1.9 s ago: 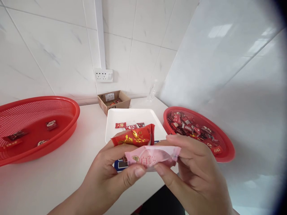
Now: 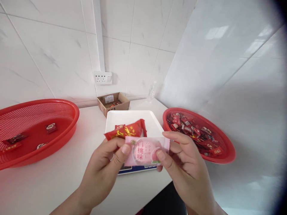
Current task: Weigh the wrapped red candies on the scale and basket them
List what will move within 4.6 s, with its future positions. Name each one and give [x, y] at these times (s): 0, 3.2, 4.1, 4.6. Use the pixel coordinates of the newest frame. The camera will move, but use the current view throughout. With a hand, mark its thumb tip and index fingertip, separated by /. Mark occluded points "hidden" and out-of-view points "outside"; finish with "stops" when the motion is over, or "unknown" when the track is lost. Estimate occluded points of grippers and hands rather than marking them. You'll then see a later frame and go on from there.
pink candy packet: [146, 151] [140, 135] stops
large red packet with wedding couple print: [127, 131] [109, 120] [112, 119] [122, 126]
maroon candy with cream lettering: hidden hidden [162, 130] [143, 142]
left hand: [128, 143]/[133, 155] [108, 128]/[110, 123] [112, 128]/[114, 123] [130, 140]/[132, 134]

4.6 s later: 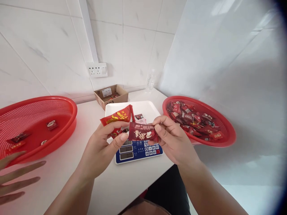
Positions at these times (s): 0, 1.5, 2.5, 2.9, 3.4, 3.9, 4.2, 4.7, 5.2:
pink candy packet: [141, 122] [141, 122] [141, 122] [141, 122] [141, 122] [152, 123] [150, 121] [130, 106] hidden
large red packet with wedding couple print: [117, 118] [164, 172] [174, 149] [171, 150] stops
small red candy with gold print: hidden [119, 120] [118, 118] [118, 117] [85, 141] [31, 180] stops
maroon candy with cream lettering: [143, 133] [60, 155] stops
left hand: [127, 131]/[129, 125] [166, 188]/[193, 169] [131, 128]/[131, 120] [116, 121]/[116, 117] [99, 126]/[96, 118] [149, 127]/[147, 118] [145, 124]/[143, 118] [121, 109]/[114, 109] [101, 127]/[97, 120]
right hand: [155, 125]/[153, 126] [169, 164]/[153, 148] [179, 139]/[174, 142] [176, 140]/[171, 144] stops

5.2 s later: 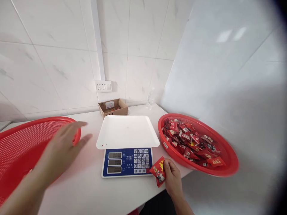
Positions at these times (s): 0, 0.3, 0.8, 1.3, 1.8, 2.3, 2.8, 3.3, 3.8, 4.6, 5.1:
large red packet with wedding couple print: [159, 171] [147, 159] [130, 143] [123, 147] [123, 151] [123, 152] [116, 141] [116, 141] [115, 144] [115, 146] [114, 152]
left hand: [92, 135]/[91, 128] [147, 166]/[145, 165] [130, 150]/[132, 137] [119, 155]/[115, 125] [121, 166]/[121, 133] [120, 168]/[119, 131] [115, 157]/[105, 122] [114, 159]/[103, 122] [103, 145]/[102, 121] [107, 147]/[101, 124] [106, 153]/[108, 128]
right hand: [164, 158]/[159, 163] [154, 146]/[148, 147] [131, 149]/[133, 143] [132, 135]/[132, 145] [134, 132]/[138, 148] [134, 133]/[139, 150] [124, 152]/[125, 155] [125, 158]/[129, 177] [125, 161]/[128, 180] [120, 168]/[124, 179] [121, 166]/[119, 177]

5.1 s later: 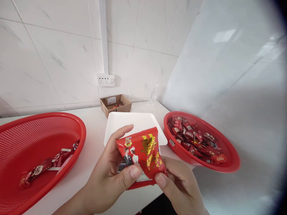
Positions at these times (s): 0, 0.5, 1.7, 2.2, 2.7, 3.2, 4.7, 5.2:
large red packet with wedding couple print: [142, 156] [142, 159] [136, 147] [138, 157] [145, 162] [150, 157] [129, 125] [129, 125]
left hand: [141, 161]/[132, 129] [142, 162]/[132, 129] [139, 157]/[135, 126] [132, 150]/[135, 130] [132, 143]/[130, 159] [132, 144]/[133, 160] [113, 125]/[105, 112] [122, 130]/[116, 117]
right hand: [151, 173]/[146, 183] [149, 175]/[143, 183] [148, 162]/[146, 162] [154, 162]/[145, 156] [157, 160]/[154, 166] [164, 156]/[158, 162] [180, 142]/[178, 139] unknown

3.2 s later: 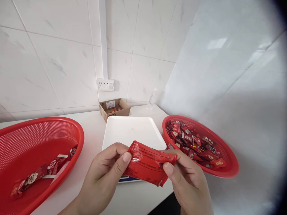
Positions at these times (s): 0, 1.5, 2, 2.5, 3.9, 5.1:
large red packet with wedding couple print: [149, 163] [127, 130] stops
orange-red candy packet: hidden hidden hidden hidden [139, 151] [127, 144]
maroon candy with white label: hidden hidden hidden hidden [152, 140] [154, 152]
left hand: [130, 150]/[131, 167] [112, 130]/[104, 117] [120, 135]/[115, 123] [120, 135]/[119, 127] [136, 155]/[145, 142] [135, 159]/[144, 165]
right hand: [162, 162]/[156, 168] [178, 147]/[177, 144] unknown

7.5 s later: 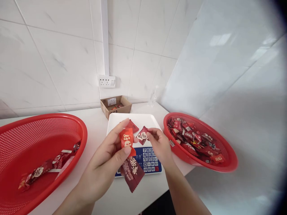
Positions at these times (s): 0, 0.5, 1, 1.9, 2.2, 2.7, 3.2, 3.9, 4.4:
orange-red candy packet: [127, 142] [142, 149] [152, 169] [158, 174] [158, 176] [156, 172] [154, 168] [138, 142] hidden
maroon Sweet Sugar candy: [132, 171] [136, 185] [133, 181] [138, 203] [139, 206] [139, 202] [136, 195] [112, 133] [141, 144]
left hand: [128, 142]/[126, 121] [141, 157]/[133, 123] [152, 181]/[147, 138] [139, 166]/[140, 145] [139, 170]/[131, 145] [137, 166]/[131, 144] [135, 155]/[128, 136] [103, 135]/[94, 121] [137, 146]/[128, 128]
right hand: [147, 129]/[147, 130] [151, 148]/[143, 146] [150, 167]/[151, 171] [164, 171]/[162, 161] [163, 172]/[162, 160] [164, 168]/[167, 160] [166, 165]/[168, 162] [140, 140]/[138, 142] [149, 150]/[142, 152]

